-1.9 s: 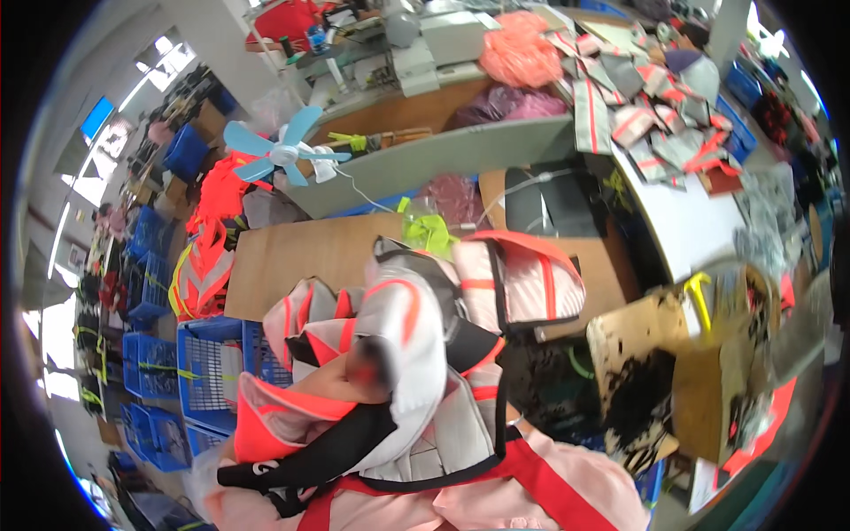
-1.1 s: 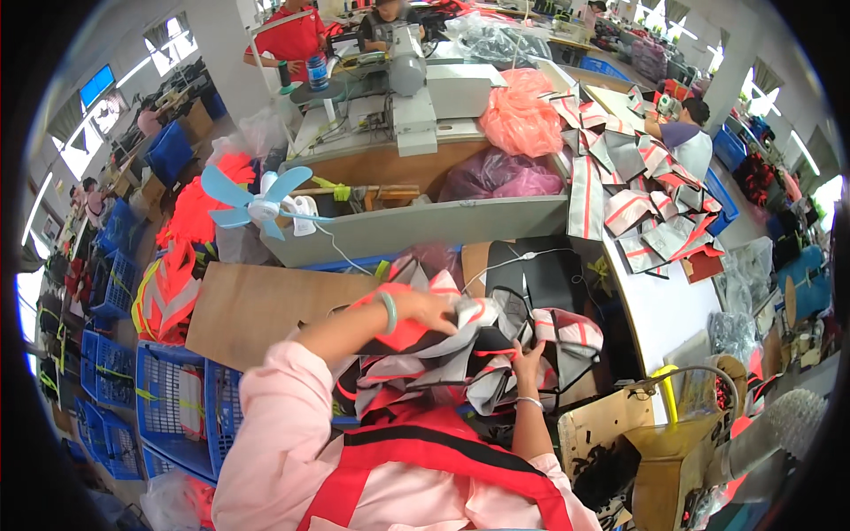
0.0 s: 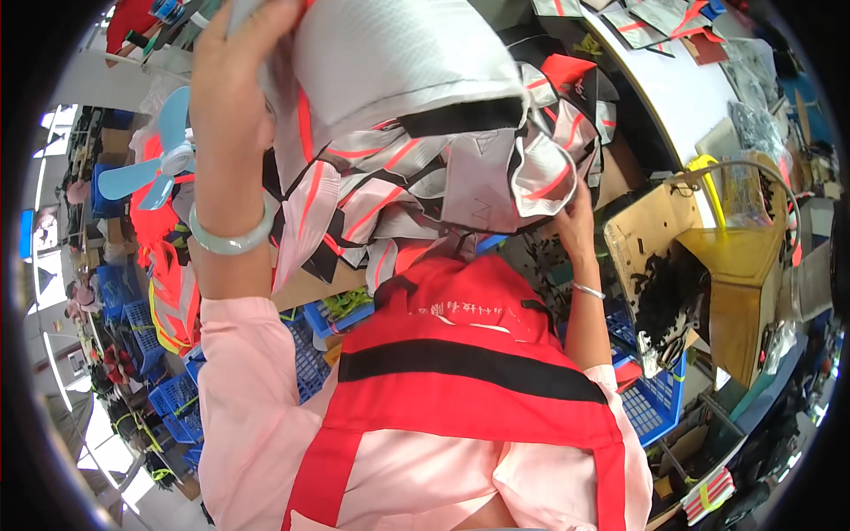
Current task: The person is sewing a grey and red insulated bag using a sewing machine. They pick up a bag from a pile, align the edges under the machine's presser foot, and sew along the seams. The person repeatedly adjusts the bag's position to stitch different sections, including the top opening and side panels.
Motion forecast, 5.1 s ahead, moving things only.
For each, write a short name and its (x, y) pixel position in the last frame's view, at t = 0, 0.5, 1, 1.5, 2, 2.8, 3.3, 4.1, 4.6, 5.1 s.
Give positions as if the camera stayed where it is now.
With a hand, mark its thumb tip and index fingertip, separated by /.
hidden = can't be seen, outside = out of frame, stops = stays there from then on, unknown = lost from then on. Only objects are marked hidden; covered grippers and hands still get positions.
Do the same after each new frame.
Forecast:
bundle of grey and red bag pieces: (418, 159) (381, 177) (399, 183) (453, 187) (438, 181) (437, 197) (426, 223) (444, 196) (444, 183) (415, 169)
left hand: (235, 13)/outside (216, 12)/outside (195, 41)/(213, 27) (533, 294)/(532, 276) (515, 237)/(500, 234) (473, 317)/(479, 305) (368, 269)/(362, 269) (318, 49)/(310, 41) unknown
right hand: (557, 198)/(571, 172) (530, 203)/(504, 201) (564, 235)/(537, 220) (575, 272)/(560, 260) (593, 234)/(580, 223) (536, 232)/(528, 229) (525, 296)/(532, 281) (559, 223)/(559, 217) (620, 170)/(618, 163) (381, 267)/(376, 248)

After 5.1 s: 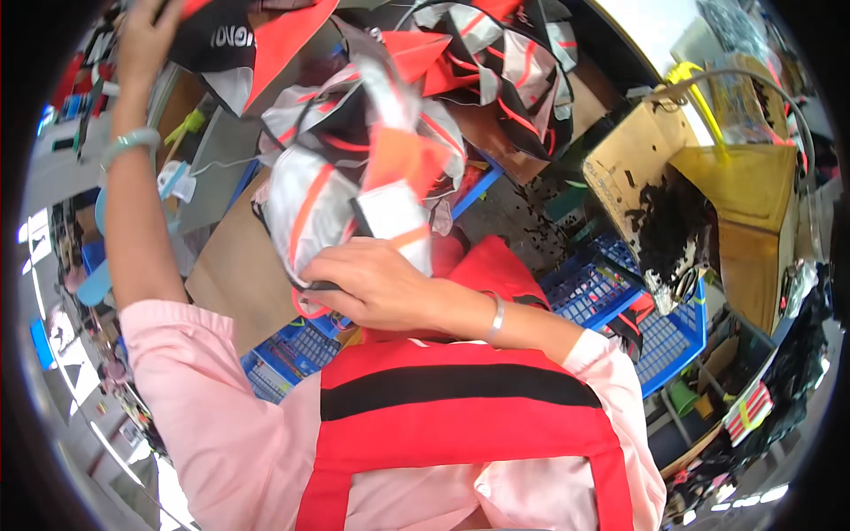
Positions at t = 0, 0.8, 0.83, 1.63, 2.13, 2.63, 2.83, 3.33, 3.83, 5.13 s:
bundle of grey and red bag pieces: (365, 153) (380, 143) (379, 142) (378, 156) stops
small wooden stool with woven seat: (369, 341) (369, 341) (369, 341) (375, 339) (385, 336) (371, 331) (372, 332) (436, 305) hidden hidden
right hand: (327, 293)/(318, 275) (513, 152)/(525, 118) (515, 151)/(527, 113) (550, 111)/(557, 78) (562, 102)/(571, 74) (560, 106)/(568, 79) (560, 108)/(568, 81) (527, 128)/(533, 98) (525, 135)/(528, 103) (467, 238)/(455, 223)

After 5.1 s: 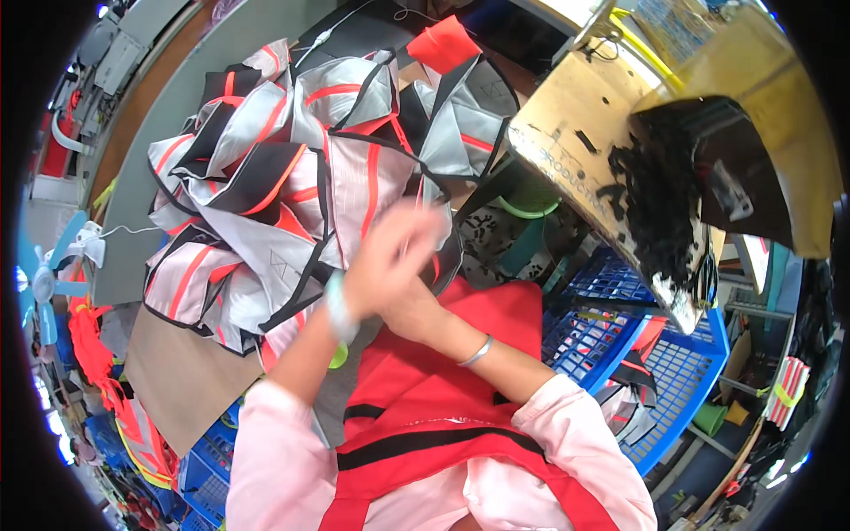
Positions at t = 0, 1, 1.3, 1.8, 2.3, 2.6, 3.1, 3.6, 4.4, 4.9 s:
grey, red and black bag: (385, 199) (419, 201) (430, 308) (504, 417) (551, 404) (574, 392) (582, 390) (553, 397) (546, 385) (560, 377)
left hand: (429, 243)/(437, 222) (361, 208)/(365, 186) (362, 339)/(365, 313) (475, 396)/(488, 379) (512, 347)/(523, 341) (547, 408)/(555, 391) (558, 403)/(564, 398) (543, 355)/(550, 350) (558, 366)/(561, 380) (571, 316)/(580, 343)
right hand: (381, 306)/(360, 287) (499, 297)/(516, 258) (531, 377)/(557, 339) (576, 411)/(582, 391) (602, 420)/(615, 411) (584, 411)/(604, 401) (624, 470)/(628, 453) (590, 379)/(593, 359) (597, 336)/(586, 343) (583, 371)/(603, 354)

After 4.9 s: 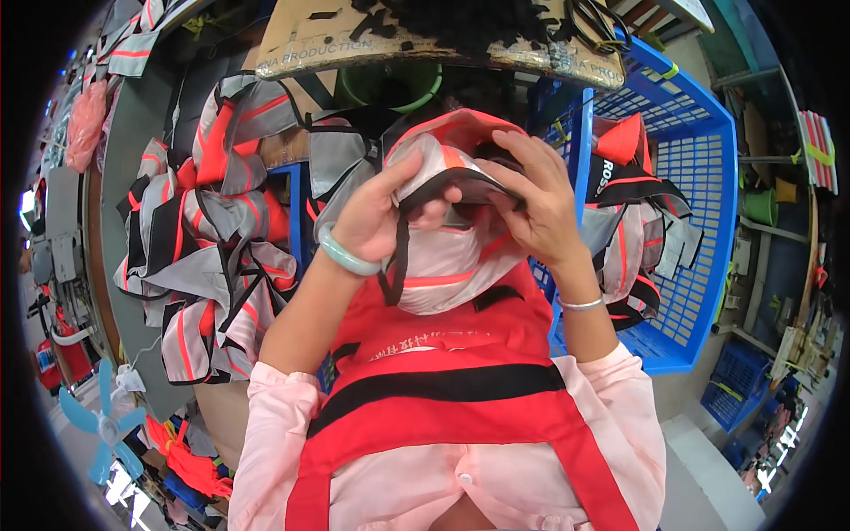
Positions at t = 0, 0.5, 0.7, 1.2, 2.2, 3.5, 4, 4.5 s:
grey, red and black bag: (452, 219) (446, 209) (456, 187) (443, 134) (420, 97) (405, 151) (456, 255) (454, 265)
left hand: (406, 149)/(446, 169) (433, 128)/(431, 106) (411, 70)/(410, 69) outside/(395, 0) outside (381, 15)/(392, 16) (483, 229)/(490, 217) (517, 187)/(525, 187)
right hand: (489, 199)/(484, 163) (451, 125)/(445, 122) (466, 68)/(460, 66) outside outside (439, 105)/(446, 52) (544, 202)/(545, 153) (494, 220)/(491, 209)

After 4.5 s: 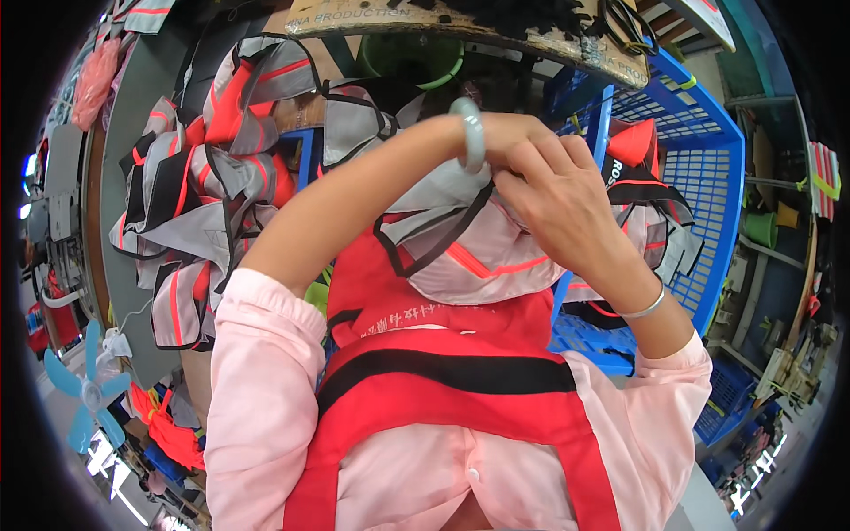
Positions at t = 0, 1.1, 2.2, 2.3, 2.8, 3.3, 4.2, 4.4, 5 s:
grey, red and black bag: (471, 239) (438, 218) (469, 209) (476, 234) (486, 226) (468, 157) (471, 60) (471, 58) (468, 54)
left hand: (539, 169)/(546, 171) (437, 243)/(455, 243) (480, 289)/(468, 277) (496, 327)/(486, 310) (475, 253)/(474, 243) (468, 64)/(466, 65) outside outside outside
right hand: (518, 196)/(517, 185) (527, 263)/(489, 221) (479, 177)/(459, 177) (449, 207)/(439, 218) (540, 145)/(532, 174) (521, 74)/(512, 72) outside outside outside

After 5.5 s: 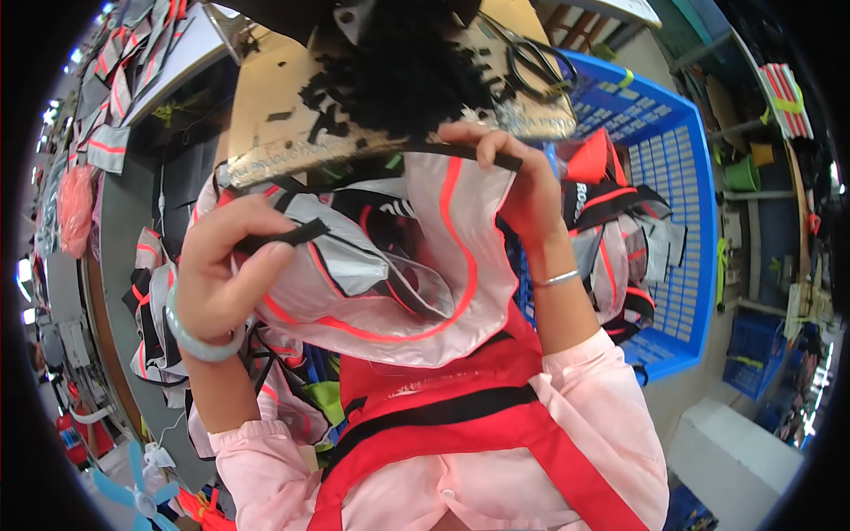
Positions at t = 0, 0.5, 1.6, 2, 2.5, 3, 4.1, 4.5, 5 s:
grey, red and black bag: (385, 259) (417, 292) (426, 300) (437, 293) (449, 294) (450, 302) (410, 314) (417, 320) (375, 296)
black scissors: (531, 60) (531, 60) (531, 60) hidden hidden hidden (498, 265) (510, 283) (522, 63)
left hand: (284, 255)/(287, 238) (357, 330)/(362, 308) (431, 280)/(433, 266) (456, 334)/(460, 319) (463, 322)/(485, 302) (435, 301)/(438, 288) (413, 263)/(440, 236) (413, 262)/(441, 237) (341, 194)/(348, 172)
right hand: (516, 143)/(480, 155) (518, 203)/(511, 188) (478, 255)/(498, 236) (475, 319)/(482, 303) (496, 303)/(489, 303) (543, 67)/(547, 61) (496, 319)/(516, 253) (514, 303)/(525, 270) (513, 75)/(540, 61)

